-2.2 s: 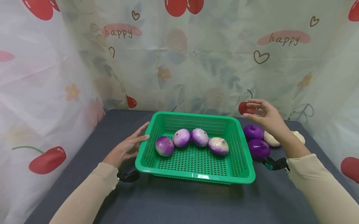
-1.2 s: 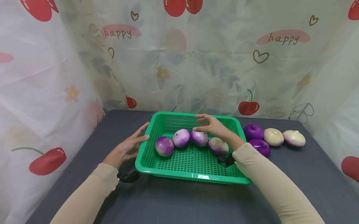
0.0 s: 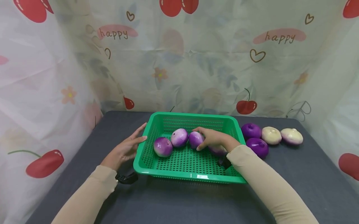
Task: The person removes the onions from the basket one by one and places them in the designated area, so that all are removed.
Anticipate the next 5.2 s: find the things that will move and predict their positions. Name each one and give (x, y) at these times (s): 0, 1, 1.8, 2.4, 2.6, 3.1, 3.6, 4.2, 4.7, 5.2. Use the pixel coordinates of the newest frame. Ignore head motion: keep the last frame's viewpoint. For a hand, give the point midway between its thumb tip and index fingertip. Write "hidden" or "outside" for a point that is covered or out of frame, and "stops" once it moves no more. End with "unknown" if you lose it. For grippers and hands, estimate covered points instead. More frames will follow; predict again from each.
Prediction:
purple onion: (196, 140) (195, 119) (236, 98) (270, 115) (277, 125) (286, 143) (282, 150) (281, 153) stops
right hand: (194, 139) (193, 116) (234, 98) (267, 114) (276, 122) (283, 140) (282, 148) stops

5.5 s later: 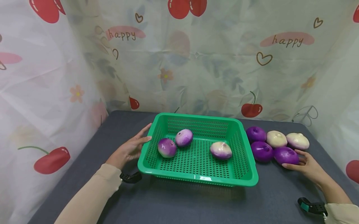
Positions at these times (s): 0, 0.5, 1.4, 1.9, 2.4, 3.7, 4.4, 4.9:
white and purple onion: (221, 151) (221, 151) (221, 151) (221, 151) (221, 151) (210, 152) (207, 145) (235, 115)
right hand: (287, 154) (289, 148) (245, 101) (215, 119) (210, 138) (204, 151) (202, 143) (230, 113)

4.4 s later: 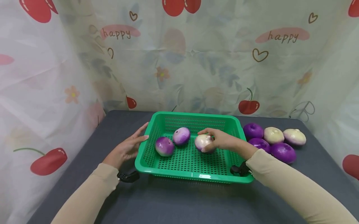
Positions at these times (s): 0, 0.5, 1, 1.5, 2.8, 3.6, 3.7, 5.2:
white and purple onion: (205, 143) (232, 112) (280, 121) (306, 138) (305, 153) stops
right hand: (200, 141) (226, 111) (275, 117) (303, 134) (303, 148) (304, 146) (305, 145) (187, 118)

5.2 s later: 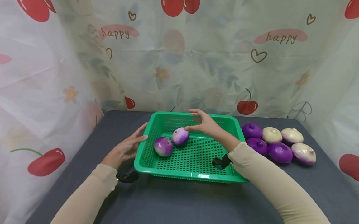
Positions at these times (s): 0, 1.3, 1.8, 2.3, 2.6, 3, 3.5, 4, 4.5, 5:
purple onion with pale end: (181, 136) (181, 136) (181, 137) (184, 119) (201, 109) (236, 111) (269, 140) (275, 158) (270, 170) (265, 170)
right hand: (186, 119) (181, 133) (181, 133) (185, 116) (202, 106) (236, 109) (265, 133) (268, 154) (263, 166) (257, 167)

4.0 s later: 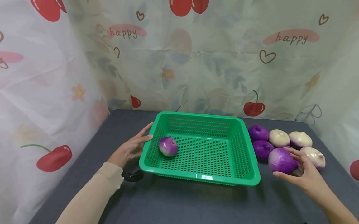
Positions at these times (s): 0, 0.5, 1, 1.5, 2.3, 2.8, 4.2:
purple onion with pale end: (283, 161) (277, 174) (271, 173) stops
right hand: (275, 157) (270, 170) (263, 170) (262, 168) (261, 168) (261, 167) (249, 125)

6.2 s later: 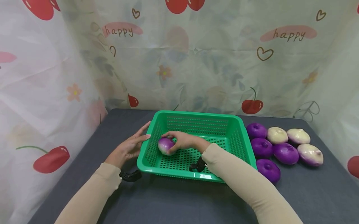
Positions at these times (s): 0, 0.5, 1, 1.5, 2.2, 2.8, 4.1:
white and purple onion: (167, 146) (167, 122) (206, 102) (267, 109) (302, 158) (296, 175) (295, 176)
right hand: (165, 143) (169, 120) (208, 101) (267, 108) (296, 155) (292, 169) (293, 171)

